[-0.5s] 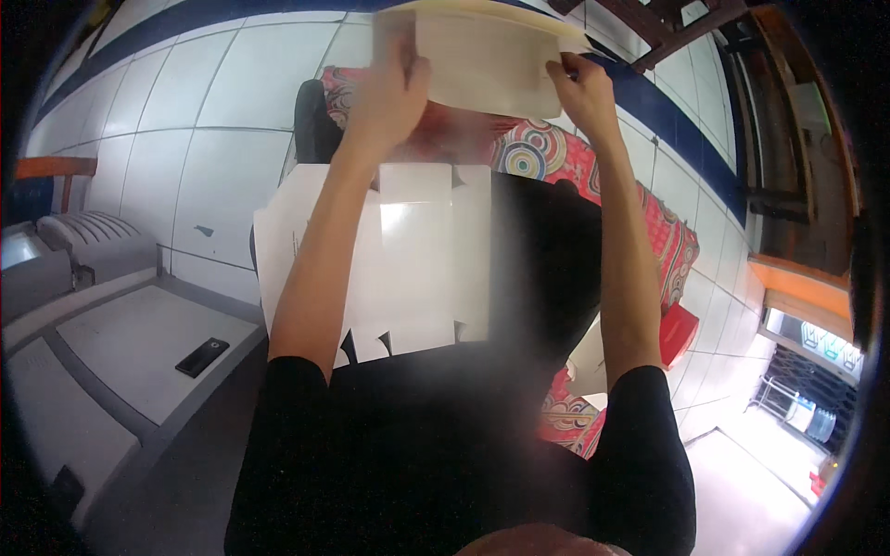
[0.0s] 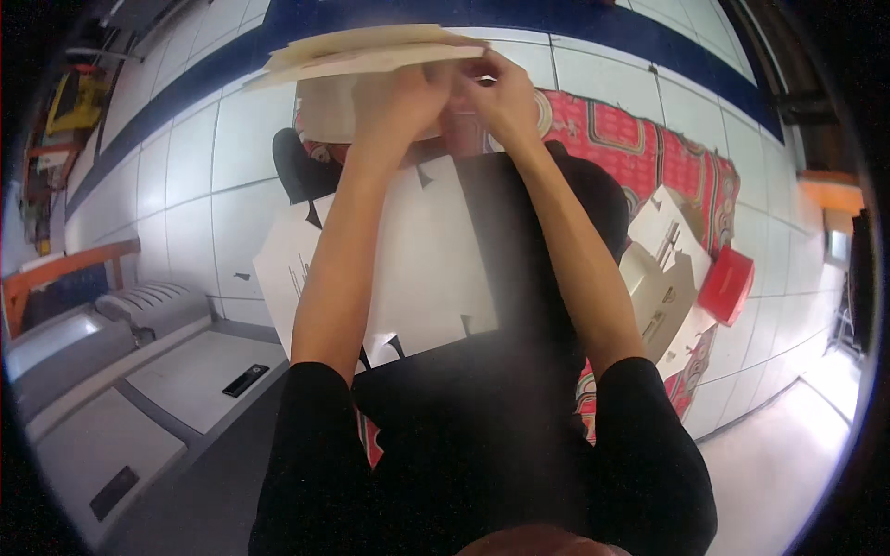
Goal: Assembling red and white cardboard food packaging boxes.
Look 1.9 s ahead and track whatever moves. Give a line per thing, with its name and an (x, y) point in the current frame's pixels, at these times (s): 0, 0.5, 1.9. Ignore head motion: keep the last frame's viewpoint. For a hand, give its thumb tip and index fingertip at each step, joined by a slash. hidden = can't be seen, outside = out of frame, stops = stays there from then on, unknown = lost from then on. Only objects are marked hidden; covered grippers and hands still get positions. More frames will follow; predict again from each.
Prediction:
red and white partly folded cardboard box: (364, 83) (377, 74) (411, 82)
left hand: (448, 55)/(428, 41) (433, 58)/(423, 60) (395, 126)/(398, 106)
right hand: (457, 65)/(468, 58) (449, 75)/(455, 58) (640, 238)/(648, 255)

